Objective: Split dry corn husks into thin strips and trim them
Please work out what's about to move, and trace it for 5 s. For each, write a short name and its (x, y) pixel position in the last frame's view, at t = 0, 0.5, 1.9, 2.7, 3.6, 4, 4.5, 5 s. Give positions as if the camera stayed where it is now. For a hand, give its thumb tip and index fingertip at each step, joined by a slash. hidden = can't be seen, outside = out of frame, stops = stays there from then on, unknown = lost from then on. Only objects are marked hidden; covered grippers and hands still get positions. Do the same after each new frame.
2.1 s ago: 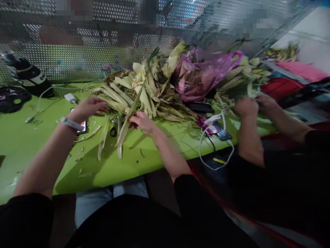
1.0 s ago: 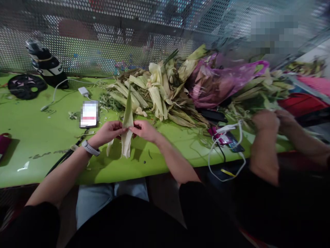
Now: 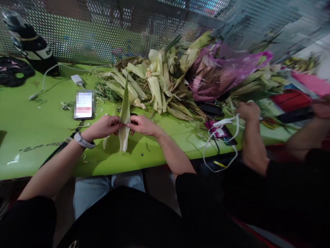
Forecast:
pale green corn husk: (125, 118) (125, 120) (128, 112) (123, 123) (135, 106) (111, 87) (118, 92) (131, 103)
thin corn husk strip: (129, 135) (129, 135) (129, 135) (129, 135) (129, 135) (129, 135) (130, 111) (134, 105)
left hand: (124, 126)/(120, 130) (123, 127)/(120, 131) (109, 114)/(109, 118) (124, 125)/(122, 128) (128, 129)/(130, 128) (112, 107)/(116, 106) (116, 112)/(121, 111) (126, 120)/(131, 119)
right hand: (123, 128)/(127, 128) (123, 128)/(125, 128) (141, 105)/(141, 108) (122, 127)/(123, 124) (129, 108)/(133, 111) (128, 117)/(134, 121) (128, 113)/(134, 116) (128, 108)/(133, 113)

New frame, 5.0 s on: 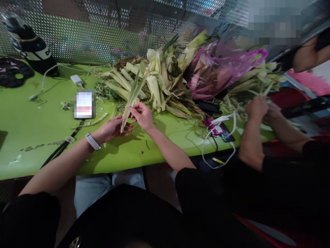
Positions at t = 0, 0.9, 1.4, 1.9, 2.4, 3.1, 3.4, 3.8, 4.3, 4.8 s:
pale green corn husk: (130, 102) (133, 99) (135, 98) (98, 69) (83, 68) (119, 84) (121, 86) (122, 86) (122, 88) (125, 87)
thin corn husk strip: (106, 139) (106, 139) (106, 139) (106, 139) (106, 128) hidden hidden hidden hidden hidden
left hand: (126, 118)/(130, 118) (125, 119)/(128, 118) (126, 116)/(128, 121) (100, 95)/(103, 99) (90, 92)/(96, 96) (114, 108)/(118, 107) (116, 109)/(121, 108) (117, 110)/(122, 109) (116, 110)/(120, 111) (118, 111)/(120, 113)
right hand: (128, 106)/(132, 111) (128, 107)/(135, 106) (130, 107)/(133, 106) (122, 114)/(122, 114) (108, 130)/(112, 131) (114, 102)/(120, 105) (117, 101)/(121, 105) (121, 101)/(124, 104) (122, 102)/(123, 104) (121, 102)/(127, 99)

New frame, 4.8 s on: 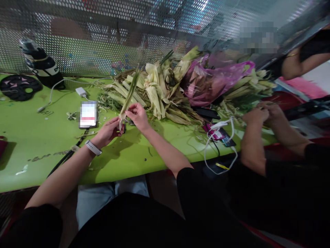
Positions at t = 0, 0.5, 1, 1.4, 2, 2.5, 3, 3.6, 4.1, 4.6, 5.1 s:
pale green corn husk: (128, 99) (132, 98) (137, 99) (134, 102) (136, 102) (134, 105) (125, 113) (121, 113) (106, 121) (105, 126) (107, 126)
black-handled scissors: (126, 123) (126, 123) (126, 123) (126, 123) (126, 123) (126, 123) (126, 123) (126, 123) (126, 123) (126, 123) (129, 115)
left hand: (122, 120)/(124, 121) (121, 118)/(122, 124) (123, 119)/(124, 125) (124, 122)/(126, 123) (128, 125)/(127, 129) (114, 114)/(113, 116) (109, 114)/(108, 115) (109, 108)/(111, 108) (106, 107)/(108, 110) (111, 112)/(112, 115) (113, 114)/(114, 116)
right hand: (124, 111)/(130, 109) (124, 113)/(130, 109) (124, 110)/(125, 114) (124, 111)/(125, 116) (129, 104)/(125, 107) (139, 97)/(138, 101) (145, 97)/(145, 93) (119, 116)/(122, 121) (116, 122)/(118, 128) (135, 126)/(134, 123) (134, 120)/(134, 119)

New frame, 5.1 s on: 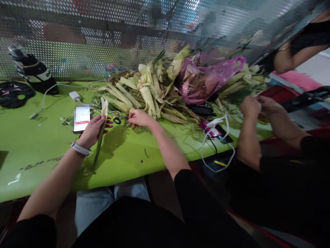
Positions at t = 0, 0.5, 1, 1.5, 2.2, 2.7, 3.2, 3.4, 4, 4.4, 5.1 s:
pale green corn husk: (102, 130) (104, 129) (105, 130) (108, 127) (112, 125) (105, 125) stops
black-handled scissors: (121, 118) (118, 117) (117, 122) (117, 122) (119, 122) (124, 117) (119, 119) (121, 114) (129, 112) (127, 114) (127, 118)
left hand: (106, 117)/(108, 119) (109, 118)/(111, 119) (113, 123)/(115, 127) (116, 125)/(116, 129) (117, 126)/(116, 131) (110, 118)/(113, 120) (105, 115)/(108, 115) (104, 113)/(105, 117) (111, 120)/(111, 122) (108, 120)/(108, 122) (107, 115)/(111, 119)
right hand: (129, 122)/(129, 121) (124, 117)/(123, 116) (124, 113)/(124, 115) (141, 105)/(144, 102) (119, 122)/(124, 119) (121, 114)/(124, 117) (120, 116)/(118, 119) (124, 113)/(122, 116) (136, 113)/(131, 114) (135, 118)/(129, 116) (127, 125)/(131, 122)

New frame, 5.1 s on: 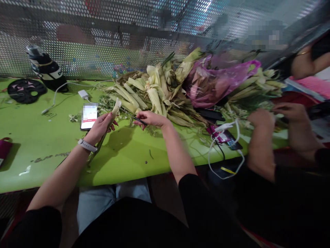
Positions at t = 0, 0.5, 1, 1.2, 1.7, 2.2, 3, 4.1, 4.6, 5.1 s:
pale green corn husk: (109, 123) (110, 122) (115, 123) (119, 124) (120, 125) (120, 123) (109, 119) (108, 126) (109, 126) (118, 121)
black-handled scissors: (135, 118) (135, 120) (142, 100) (134, 102) (131, 108) (130, 108) (137, 122) (136, 122) (136, 127) (139, 127)
left hand: (114, 114)/(117, 118) (114, 114)/(117, 118) (121, 119)/(121, 125) (125, 124)/(124, 128) (126, 125)/(125, 128) (125, 122)/(123, 126) (114, 115)/(113, 120) (110, 114)/(111, 115) (110, 112)/(110, 114) (116, 114)/(117, 115)
right hand: (133, 124)/(137, 122) (133, 128)/(137, 124) (135, 109)/(140, 104) (129, 113)/(136, 104) (127, 115)/(133, 107) (127, 114)/(132, 107) (135, 129)/(139, 124) (135, 128)/(140, 124) (138, 130)/(141, 125) (114, 131)/(117, 131)

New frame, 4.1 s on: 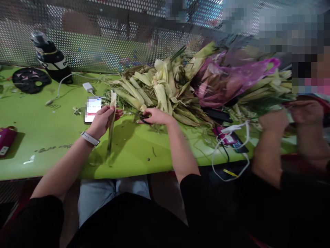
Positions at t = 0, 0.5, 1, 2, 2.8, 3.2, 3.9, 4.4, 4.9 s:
pale green corn husk: (112, 121) (113, 120) (123, 116) (126, 85) (114, 89) (132, 84) (128, 93) (122, 93) (116, 93)
black-handled scissors: (141, 117) (140, 123) (144, 123) (144, 123) (144, 123) (144, 123) (140, 123) (139, 122) (142, 126)
left hand: (115, 107)/(115, 109) (115, 106)/(115, 108) (121, 108)/(122, 110) (119, 107)/(122, 110) (113, 108)/(116, 112) (128, 111)/(130, 113) (123, 115)/(126, 118) (112, 113)/(115, 116) (105, 113)/(107, 116)
right hand: (139, 123)/(144, 120) (142, 126)/(145, 121) (117, 125)/(121, 126) (139, 110)/(141, 111) (145, 96)/(148, 100) (133, 105)/(137, 107) (127, 109)/(130, 109) (143, 128)/(145, 121) (143, 130)/(144, 128)

